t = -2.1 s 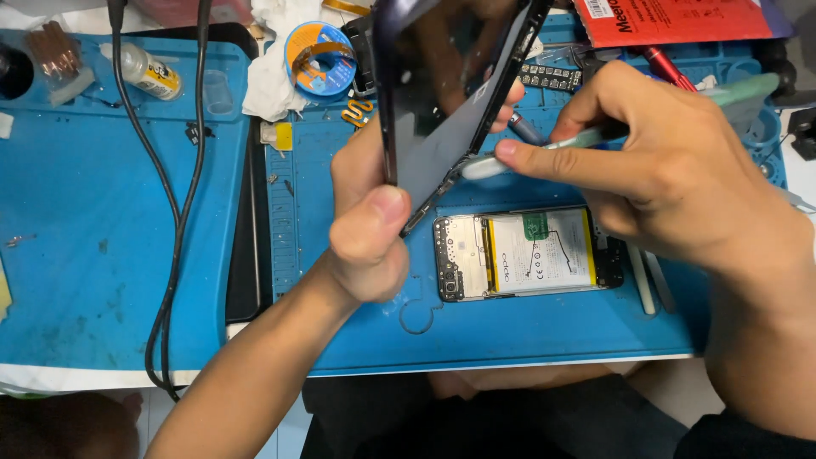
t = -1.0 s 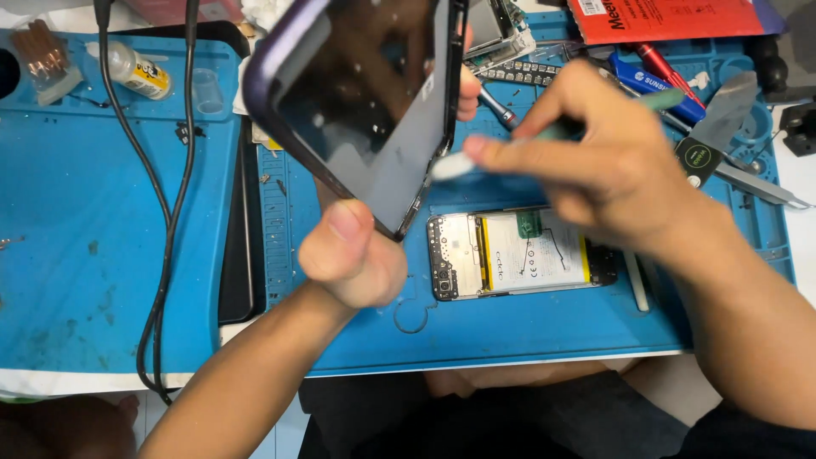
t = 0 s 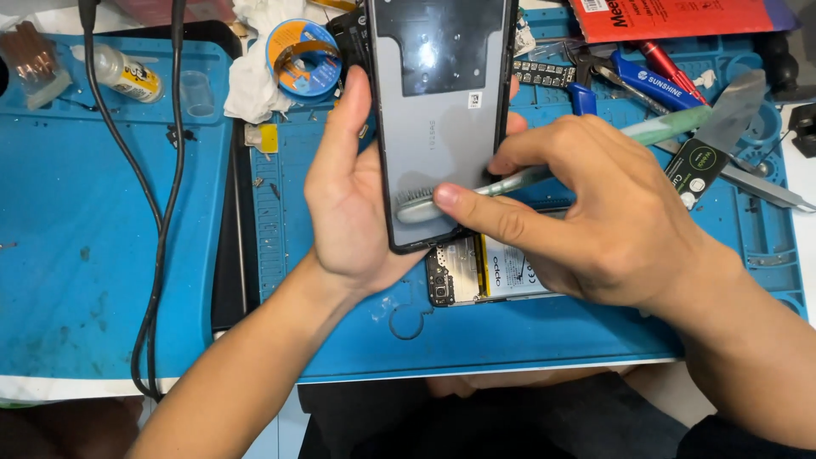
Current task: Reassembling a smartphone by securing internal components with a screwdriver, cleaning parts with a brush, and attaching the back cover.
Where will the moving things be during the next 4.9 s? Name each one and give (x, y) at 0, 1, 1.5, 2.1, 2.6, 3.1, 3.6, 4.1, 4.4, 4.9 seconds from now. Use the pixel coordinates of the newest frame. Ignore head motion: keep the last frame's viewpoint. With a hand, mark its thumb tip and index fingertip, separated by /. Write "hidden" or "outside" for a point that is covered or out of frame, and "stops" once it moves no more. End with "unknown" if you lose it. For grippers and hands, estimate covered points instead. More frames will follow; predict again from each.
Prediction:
phone back cover: (442, 108) (487, 163) (473, 138) (471, 131) (483, 137) (486, 144) (497, 141) (471, 135) (483, 146) (473, 167)
green toothbrush: (548, 168) (677, 52) (554, 30) (547, 26) (562, 27) (546, 36) (547, 42) (547, 47) (566, 50) hidden
left hand: (352, 75)/(502, 87) (451, 104)/(543, 164) (422, 99)/(520, 128) (417, 121)/(520, 141) (426, 124)/(525, 149) (441, 133)/(531, 177) (445, 145)/(521, 149) (418, 129)/(526, 163) (431, 126)/(526, 165) (419, 119)/(520, 133)
right hand: (505, 191)/(450, 190) (645, 76)/(560, 49) (616, 33)/(571, 26) (588, 34)/(570, 29) (600, 35)/(580, 26) (593, 47)/(573, 38) (598, 46)/(575, 39) (605, 43)/(582, 35) (632, 43)/(591, 37) (632, 69)/(574, 75)

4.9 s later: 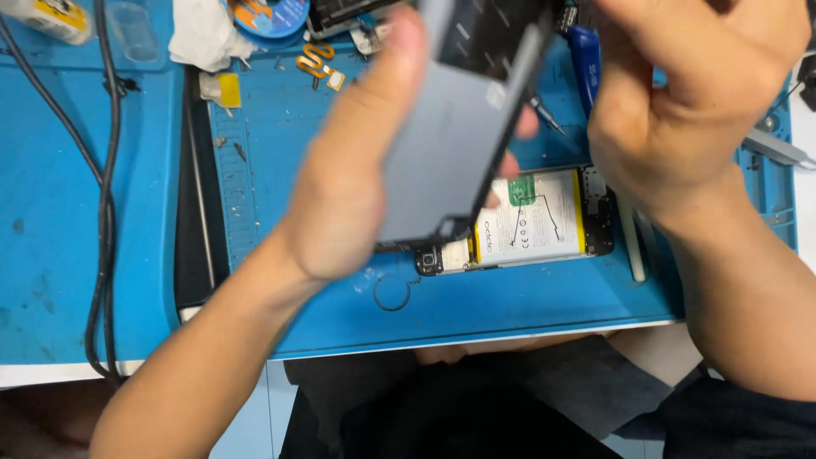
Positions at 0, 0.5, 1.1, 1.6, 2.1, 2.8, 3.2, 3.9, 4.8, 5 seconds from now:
phone back cover: (465, 108) (453, 131) (414, 70) (428, 46) (352, 34) (291, 65) (323, 65) (400, 113) (461, 183) (472, 202)
green toothbrush: hidden hidden (465, 59) (524, 145) (562, 5) (659, 56) stops
small thin side button: hidden hidden hidden hidden hidden hidden (407, 141) (472, 101) (483, 113) (476, 119)
left hand: (398, 34)/(520, 71) (412, 46)/(512, 110) outside outside outside outside outside/(409, 15) (422, 7)/(427, 167) (452, 72)/(530, 150) (467, 86)/(542, 163)
right hand: outside/(582, 3) (647, 37)/(656, 86) (578, 46)/(486, 36) (528, 171)/(430, 128) (614, 2)/outside (433, 141)/(429, 126) (418, 121)/(424, 120) (506, 65)/(497, 67) (509, 102)/(526, 96) (498, 107)/(532, 107)

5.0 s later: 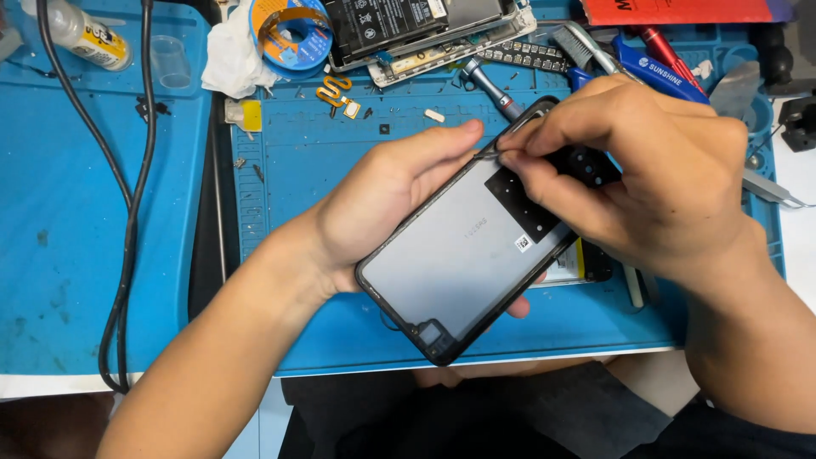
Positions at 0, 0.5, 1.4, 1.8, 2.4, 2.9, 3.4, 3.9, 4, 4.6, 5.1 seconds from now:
phone back cover: (482, 229) (482, 237) (477, 281) (480, 290) (476, 276) (478, 280) (467, 272) (475, 286) (478, 288) (477, 311) (476, 306)
small thin side button: (487, 154) (483, 169) (480, 192) (494, 206) (491, 201) (495, 207) (485, 205) (491, 211) (491, 212) (495, 234) (491, 233)
left hand: (480, 126)/(546, 196) (484, 129)/(546, 188) (481, 231)/(460, 227) (483, 239)/(475, 246) (485, 212)/(492, 202) (485, 220)/(484, 223) (469, 223)/(457, 238) (471, 223)/(438, 243) (474, 223)/(433, 240) (476, 246)/(419, 248) (472, 241)/(423, 257)
right hand: (507, 145)/(539, 146) (504, 163)/(534, 159) (495, 174)/(490, 161) (515, 200)/(511, 190) (511, 191)/(530, 188) (513, 213)/(514, 199) (505, 209)/(512, 194) (511, 222)/(511, 204) (508, 219)/(512, 204) (514, 244)/(528, 240) (503, 239)/(513, 229)

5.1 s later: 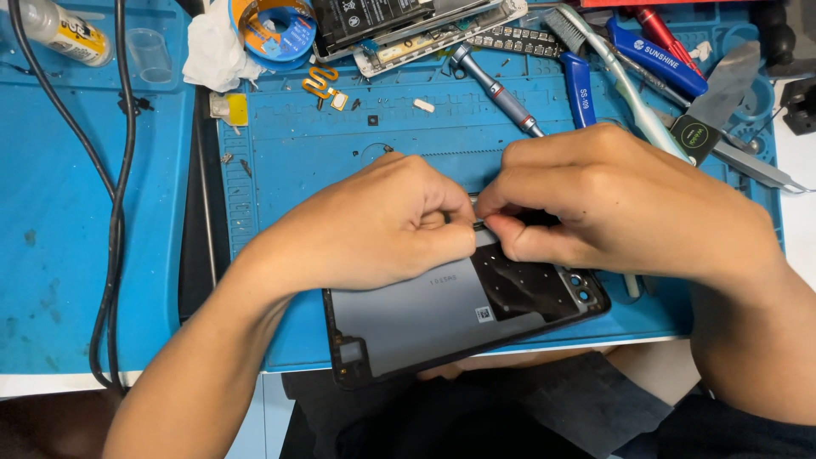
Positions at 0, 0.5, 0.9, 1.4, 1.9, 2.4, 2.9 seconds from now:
phone back cover: (464, 300) (290, 121) (325, 116) (418, 117) (446, 147) (450, 159) (464, 158)
left hand: (459, 233)/(408, 250) (304, 3)/(300, 65) outside/(268, 66) (340, 45)/outside (396, 96)/(391, 117) (396, 103)/(389, 128) (403, 120)/(393, 139)
right hand: (491, 230)/(502, 220) (429, 186)/(422, 177) (337, 237)/(318, 231) (501, 259)/(509, 221) (515, 181)/(500, 167) (491, 156)/(476, 161) (479, 194)/(518, 145)

